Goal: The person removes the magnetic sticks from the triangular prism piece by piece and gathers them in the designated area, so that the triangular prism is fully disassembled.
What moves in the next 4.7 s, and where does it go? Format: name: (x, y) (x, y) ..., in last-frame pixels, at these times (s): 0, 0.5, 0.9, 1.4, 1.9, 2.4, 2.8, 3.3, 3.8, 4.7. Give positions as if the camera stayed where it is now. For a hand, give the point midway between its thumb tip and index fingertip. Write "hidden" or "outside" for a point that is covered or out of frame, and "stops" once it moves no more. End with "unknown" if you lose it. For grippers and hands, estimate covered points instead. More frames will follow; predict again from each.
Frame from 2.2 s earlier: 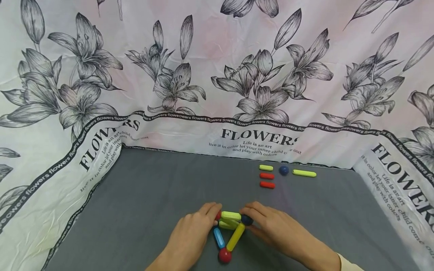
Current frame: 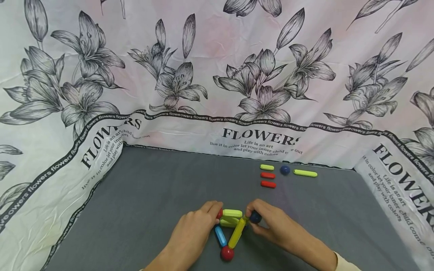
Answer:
dark blue magnetic ball: (255, 217) (258, 213) (272, 202) (289, 185) stops
right hand: (252, 219) (255, 215) (268, 204) (286, 186) (288, 183) (286, 182) (285, 181) (249, 201) (229, 216) (226, 215)

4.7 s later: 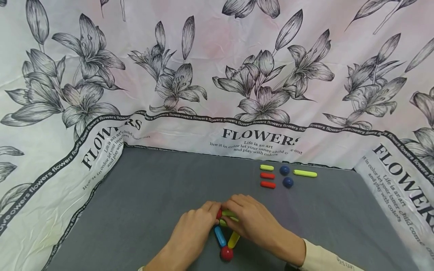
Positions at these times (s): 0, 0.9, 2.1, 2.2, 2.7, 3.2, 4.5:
short lime-green magnetic stick: (231, 215) (252, 196) (269, 193) stops
right hand: (226, 215) (247, 198) (270, 194) (271, 195) (271, 196) (270, 196) (245, 221)

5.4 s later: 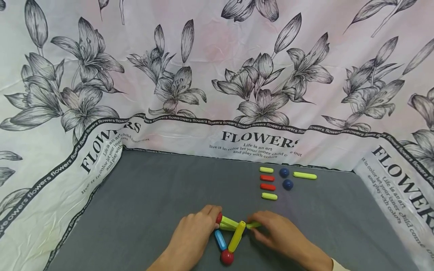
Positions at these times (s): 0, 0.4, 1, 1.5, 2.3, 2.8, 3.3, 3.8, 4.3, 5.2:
short lime-green magnetic stick: (254, 225) (254, 227) (253, 229) (261, 215) (267, 205) stops
long yellow magnetic stick: (237, 236) (237, 236) (237, 236) (237, 236) (237, 236) (237, 236) (237, 236) (240, 225) (241, 225) (246, 227)
right hand: (252, 227) (251, 229) (251, 230) (259, 216) (268, 205) (269, 205) (260, 210) (232, 256) stops

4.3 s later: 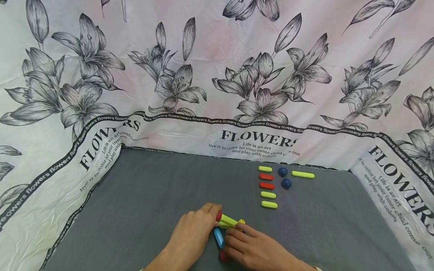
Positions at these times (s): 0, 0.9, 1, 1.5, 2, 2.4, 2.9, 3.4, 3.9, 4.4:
long yellow magnetic stick: (241, 224) (245, 225) (247, 226) hidden hidden hidden hidden (292, 204) (300, 189) (300, 185)
right hand: (230, 256) (231, 254) (231, 255) (232, 258) (233, 259) (238, 258) (264, 232) (297, 204) (303, 189) (299, 184)

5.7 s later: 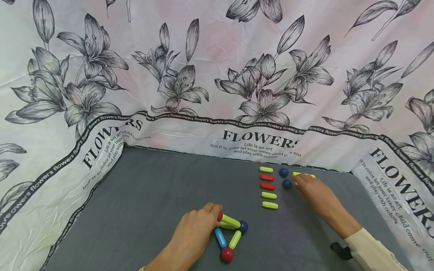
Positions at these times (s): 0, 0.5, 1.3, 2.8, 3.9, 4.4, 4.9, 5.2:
red magnetic ball: (220, 216) (220, 216) (215, 214) (218, 217) (224, 215) (234, 211) (269, 203) (286, 199)
long lime-green magnetic stick: (231, 221) (231, 221) (228, 227) (227, 237) stops
magnetic stick-and-ball frame: (229, 236) (229, 236) (222, 239) (220, 244) stops
left hand: (224, 218) (225, 218) (218, 235) (215, 239) stops
right hand: (294, 184) (255, 222) (242, 239) (216, 217) (221, 216) (232, 213) (267, 205) (284, 200)

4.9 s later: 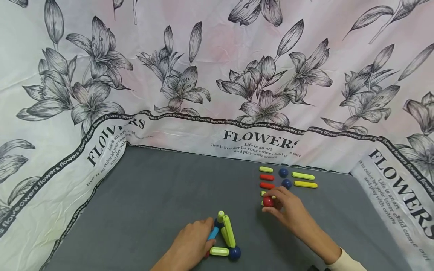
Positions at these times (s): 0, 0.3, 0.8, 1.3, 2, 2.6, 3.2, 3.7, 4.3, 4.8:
red magnetic ball: (269, 202) (285, 198) (290, 197) stops
long lime-green magnetic stick: (229, 231) (229, 231) (229, 231) (229, 231) (229, 231) (229, 230) (234, 237) (242, 248) (243, 264) (245, 257)
right hand: (267, 203) (283, 199) (288, 195) (288, 197) (247, 217) (230, 241) (234, 246) (237, 251) (236, 263) (242, 256)

